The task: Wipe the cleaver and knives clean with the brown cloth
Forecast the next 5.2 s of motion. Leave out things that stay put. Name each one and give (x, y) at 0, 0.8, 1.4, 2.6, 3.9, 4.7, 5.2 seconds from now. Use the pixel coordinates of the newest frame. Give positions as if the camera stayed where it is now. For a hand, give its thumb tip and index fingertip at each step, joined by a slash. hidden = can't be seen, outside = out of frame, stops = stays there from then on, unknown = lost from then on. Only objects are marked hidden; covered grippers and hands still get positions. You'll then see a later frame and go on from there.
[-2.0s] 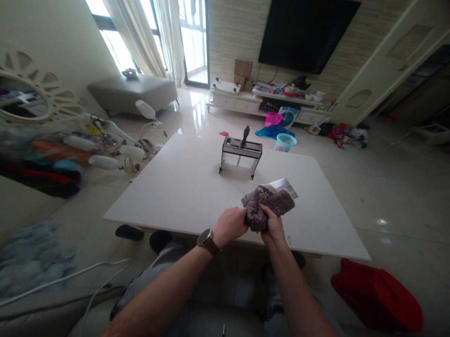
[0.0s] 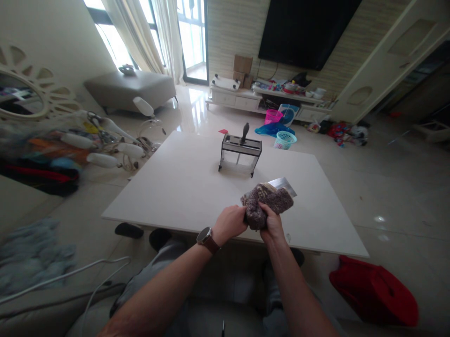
steel cleaver with black handle: (271, 190) (272, 187) (261, 198) (238, 193) (202, 188) stops
brown patterned cloth: (266, 203) (266, 200) (291, 198) hidden (283, 193) (273, 193) (244, 200)
left hand: (244, 220)/(245, 219) (244, 218)/(245, 217) (242, 216)/(243, 214) (209, 208)/(212, 209) (201, 198)/(199, 201) (203, 204)/(198, 197) (238, 201)/(240, 192)
right hand: (259, 202)/(263, 199) (258, 201)/(262, 195) (279, 197)/(286, 194) unknown

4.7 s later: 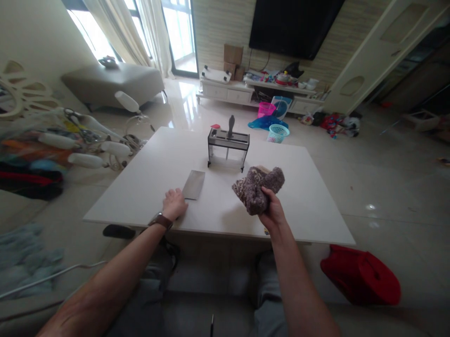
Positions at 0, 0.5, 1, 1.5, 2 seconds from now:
brown patterned cloth: (258, 187) (229, 196) (226, 192) (224, 200) (230, 200)
left hand: (190, 202)/(185, 195) (222, 197)/(225, 187) (193, 183)/(212, 182) (195, 199)/(216, 187) (207, 195)/(216, 176)
right hand: (262, 187)/(259, 183) (244, 185)/(237, 186) (249, 192)/(253, 179) (253, 191)/(248, 188) (257, 188)/(254, 187)

